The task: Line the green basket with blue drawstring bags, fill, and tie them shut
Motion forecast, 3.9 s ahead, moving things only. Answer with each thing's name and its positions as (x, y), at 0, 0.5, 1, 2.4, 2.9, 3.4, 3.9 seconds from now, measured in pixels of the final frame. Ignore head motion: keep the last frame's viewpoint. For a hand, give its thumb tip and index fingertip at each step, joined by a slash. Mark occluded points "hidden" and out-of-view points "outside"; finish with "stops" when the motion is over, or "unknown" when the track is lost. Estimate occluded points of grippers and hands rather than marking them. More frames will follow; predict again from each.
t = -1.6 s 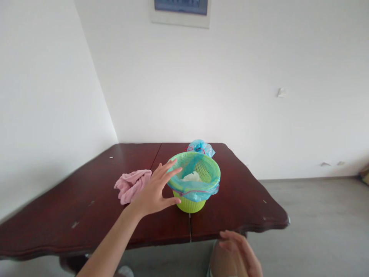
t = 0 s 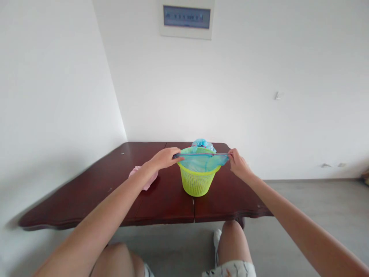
blue drawstring bag: (201, 161) (200, 157) (198, 157) (202, 161) (204, 154) (206, 156) (209, 157)
left hand: (185, 159)/(178, 159) (177, 144)/(181, 144) (174, 137)/(178, 138) (188, 157)/(182, 163) (174, 139)/(176, 145) (178, 120)/(179, 130) (201, 119)/(203, 116)
right hand: (228, 156)/(228, 157) (221, 140)/(226, 142) (221, 146)/(224, 148) (223, 158)/(225, 159) (240, 141)/(244, 143) (244, 135)/(243, 144) (216, 128)/(221, 121)

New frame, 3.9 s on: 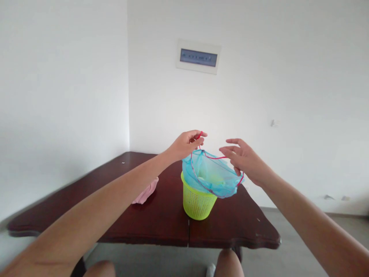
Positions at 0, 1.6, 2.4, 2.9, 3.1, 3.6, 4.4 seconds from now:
blue drawstring bag: (210, 175) (197, 188) (199, 188) (200, 191) (202, 189) (204, 184) (196, 190)
left hand: (206, 140)/(207, 137) (212, 173)/(216, 159) (211, 154)/(206, 171) (212, 158)/(209, 179) (207, 152)/(211, 169) (211, 165)/(211, 172) (201, 170)/(213, 165)
right hand: (218, 150)/(223, 143) (202, 169)/(190, 153) (211, 163)/(216, 177) (211, 167)/(213, 178) (224, 164)/(224, 176) (212, 184)/(214, 187) (200, 181)/(201, 188)

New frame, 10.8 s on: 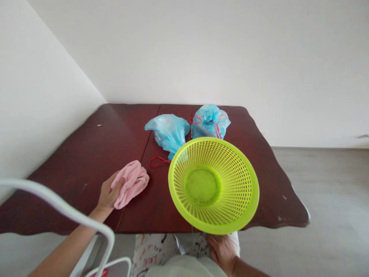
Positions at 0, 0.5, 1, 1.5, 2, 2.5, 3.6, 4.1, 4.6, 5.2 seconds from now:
pink cloth: (130, 183) (131, 182) (129, 182) (129, 181) (129, 181) (131, 181) (136, 227) (172, 209) (207, 191) (206, 184)
left hand: (124, 178)/(128, 173) (125, 177)/(129, 173) (124, 177)/(129, 172) (123, 178)/(127, 171) (122, 177)/(126, 171) (123, 177)/(127, 170) (119, 233)/(132, 210) outside/(169, 249) (200, 217)/(186, 176) (204, 225)/(184, 189)
right hand: (212, 255)/(204, 245) (207, 249)/(205, 245) (204, 244)/(202, 244) (210, 251)/(206, 251) (219, 252)/(214, 252) (218, 258)/(212, 257) outside/(176, 240) unknown

